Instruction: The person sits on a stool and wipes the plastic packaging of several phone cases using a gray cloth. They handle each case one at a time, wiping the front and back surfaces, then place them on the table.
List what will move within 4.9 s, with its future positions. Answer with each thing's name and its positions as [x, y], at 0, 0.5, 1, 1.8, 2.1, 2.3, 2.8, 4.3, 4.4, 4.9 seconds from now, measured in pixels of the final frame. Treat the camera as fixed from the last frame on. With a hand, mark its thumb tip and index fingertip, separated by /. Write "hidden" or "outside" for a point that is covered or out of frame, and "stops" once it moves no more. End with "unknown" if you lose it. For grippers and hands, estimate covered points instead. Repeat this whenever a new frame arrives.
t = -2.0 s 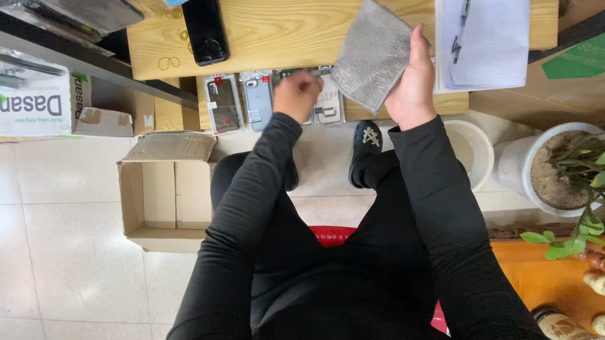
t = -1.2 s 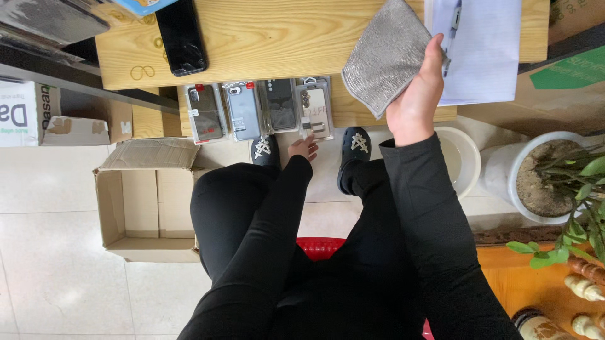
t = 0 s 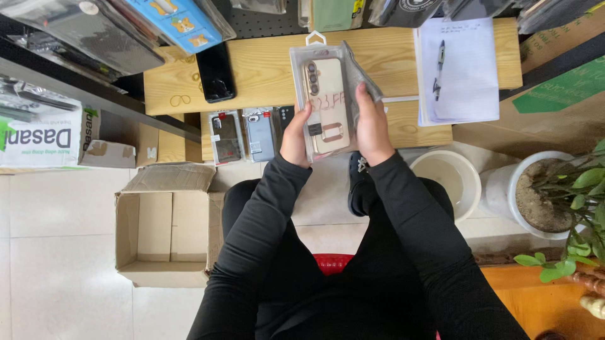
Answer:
gray cloth: [360, 83] [371, 94] [344, 87] [353, 115] [360, 90] [352, 97] [348, 90] [372, 87] [378, 82] [385, 77]
cream and gold phone case in clear box: [324, 102] [309, 100] [339, 131] [299, 101] [348, 143] [338, 140] [330, 126] [305, 131] [327, 140] [338, 143]
left hand: [312, 104]/[321, 93] [287, 99]/[312, 86] [324, 118]/[342, 98] [278, 101]/[305, 89] [343, 129]/[354, 108] [324, 122]/[351, 110] [308, 116]/[326, 99] [281, 127]/[322, 102] [306, 132]/[339, 120] [323, 135]/[354, 123]
right hand: [356, 82]/[368, 92] [399, 73]/[376, 71] [332, 129]/[330, 83] [384, 118]/[359, 97] [341, 137]/[350, 78] [332, 139]/[338, 91] [348, 116]/[340, 79] [402, 85]/[384, 75] [406, 83]/[385, 70] [416, 83]/[395, 65]

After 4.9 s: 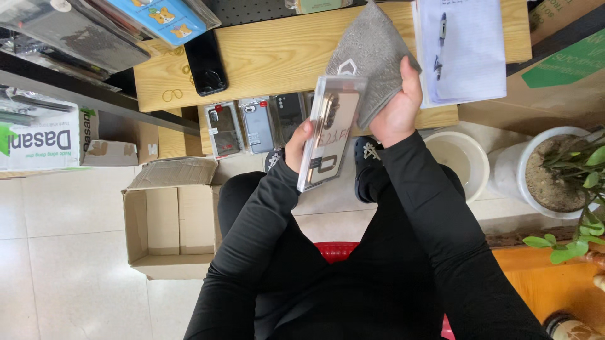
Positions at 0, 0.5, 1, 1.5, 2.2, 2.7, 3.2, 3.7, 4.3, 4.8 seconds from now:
gray cloth: [375, 59] [328, 91] [296, 128] [323, 126] [309, 116] [285, 155] [367, 88] [328, 128] [336, 118] [358, 103]
cream and gold phone case in clear box: [331, 132] [324, 126] [291, 100] [266, 98] [312, 120] [245, 98] [299, 107] [293, 104] [305, 110] [296, 101]
left hand: [311, 127]/[344, 111] [310, 116]/[324, 93] [257, 93]/[292, 78] [238, 90]/[264, 71] [270, 94]/[298, 85] [201, 90]/[246, 59] [265, 86]/[271, 67] [264, 89]/[287, 81] [275, 92]/[289, 81] [259, 87]/[278, 72]
right hand: [408, 64]/[386, 45] [321, 129]/[316, 80] [285, 171]/[267, 138] [337, 135]/[331, 110] [296, 162]/[280, 125] [286, 193]/[264, 171] [394, 88]/[379, 66] [338, 155]/[311, 121] [352, 135]/[324, 109] [378, 114]/[369, 98]

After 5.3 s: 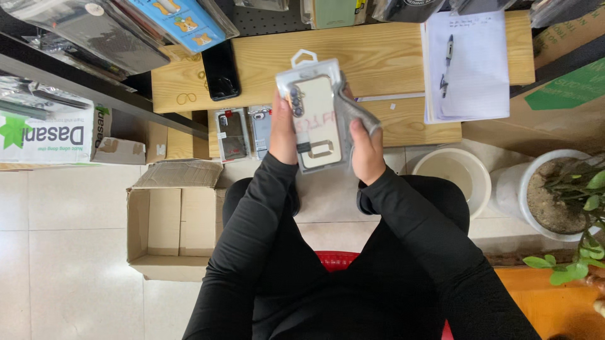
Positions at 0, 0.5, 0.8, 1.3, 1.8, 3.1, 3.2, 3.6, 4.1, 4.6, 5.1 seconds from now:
gray cloth: [356, 113] [382, 94] [331, 126] [343, 100] [361, 107] [371, 103] [346, 123] [318, 129] [350, 111] [367, 109] [328, 117]
cream and gold phone case in clear box: [314, 117] [341, 134] [298, 107] [334, 141] [301, 114] [322, 116] [301, 103] [303, 103] [329, 117] [330, 130] [329, 134]
left hand: [285, 97]/[285, 74] [317, 125]/[348, 117] [272, 92]/[307, 85] [324, 122]/[350, 111] [296, 99]/[300, 73] [331, 119]/[304, 87] [304, 104]/[279, 78] [296, 106]/[283, 82] [344, 150]/[318, 88] [324, 125]/[320, 92] [307, 119]/[327, 103]
right hand: [348, 118]/[340, 100] [401, 97]/[396, 86] [324, 167]/[309, 125] [333, 130]/[332, 94] [367, 120]/[346, 91] [389, 114]/[382, 98] [353, 144]/[333, 113] [322, 149]/[315, 124] [350, 129]/[347, 96] [392, 116]/[382, 92] [314, 159]/[305, 116]

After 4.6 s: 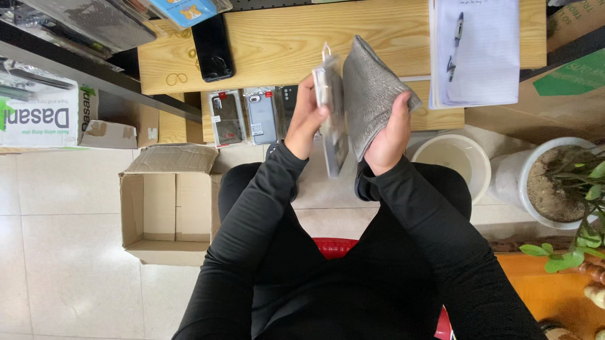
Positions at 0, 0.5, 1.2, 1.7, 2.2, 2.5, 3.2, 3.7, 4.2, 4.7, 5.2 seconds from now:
gray cloth: [372, 93] [329, 101] [324, 131] [346, 119] [320, 142] [346, 120] [316, 124] [365, 79] [319, 109] [292, 145] [359, 83]
cream and gold phone case in clear box: [331, 115] [330, 120] [243, 88] [289, 104] [246, 89] [281, 99] [285, 84] [321, 113] [324, 116] [271, 84] [330, 122]
left hand: [324, 109]/[320, 73] [307, 102]/[327, 85] [198, 95]/[212, 60] [276, 136]/[264, 82] [240, 118]/[207, 78] [262, 124]/[259, 77] [274, 72]/[279, 68] [295, 90]/[323, 84] [296, 101]/[309, 84] [223, 73]/[276, 49] [309, 91]/[339, 77]
right hand: [398, 100]/[388, 73] [314, 146]/[305, 100] [346, 125]/[336, 114] [362, 114]/[338, 100] [342, 140]/[336, 129] [358, 113]/[342, 101] [311, 142]/[306, 122] [359, 123]/[352, 70] [306, 158]/[293, 114] [288, 186]/[271, 160] [357, 132]/[345, 76]

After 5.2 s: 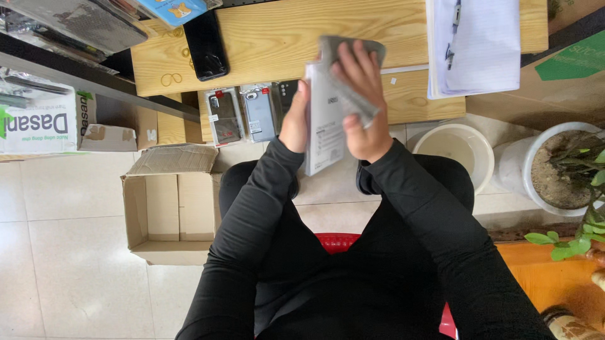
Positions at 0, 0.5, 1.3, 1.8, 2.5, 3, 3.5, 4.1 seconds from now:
gray cloth: [352, 76] [325, 90] [313, 127] [332, 82] [290, 149] [317, 125] [320, 124] [309, 152]
cream and gold phone case in clear box: [326, 117] [321, 121] [257, 87] [330, 124] [273, 90] [263, 90] [270, 93] [242, 83]
left hand: [303, 86]/[333, 71] [287, 90]/[316, 64] [211, 64]/[259, 43] [318, 93]/[341, 84] [227, 70]/[283, 49] [214, 75]/[267, 50] [223, 79]/[277, 56] [204, 113]/[198, 81]
right hand: [352, 126]/[338, 69] [316, 134]/[307, 87] [330, 140]/[296, 123] [323, 126]/[313, 74] [290, 195]/[269, 167] [323, 149]/[306, 135] [323, 147]/[306, 132] [327, 136]/[328, 139]

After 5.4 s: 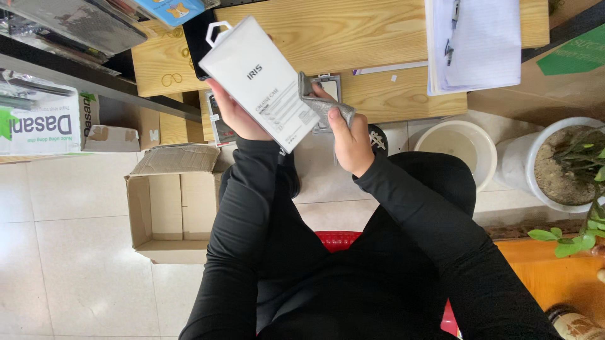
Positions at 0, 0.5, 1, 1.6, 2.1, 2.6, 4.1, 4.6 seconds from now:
gray cloth: [323, 106] [349, 103] [353, 98] [350, 82] [345, 97] [359, 87] [347, 101] [360, 84]
cream and gold phone case in clear box: [262, 85] [315, 95] [330, 93] [334, 104] [305, 92] [339, 115] [299, 82] [337, 103]
left hand: [217, 74]/[242, 45] [318, 104]/[296, 51] [350, 135]/[318, 65] [348, 149]/[330, 74] [306, 126]/[270, 53] [349, 149]/[336, 96] [321, 104]/[271, 52] [350, 131]/[324, 71]
right hand: [332, 111]/[315, 92] [367, 120]/[352, 109] [361, 116]/[352, 99] [353, 94]/[335, 66] [358, 83]/[343, 82] [379, 103]/[342, 72] [366, 105]/[357, 81] [376, 91]/[345, 62]

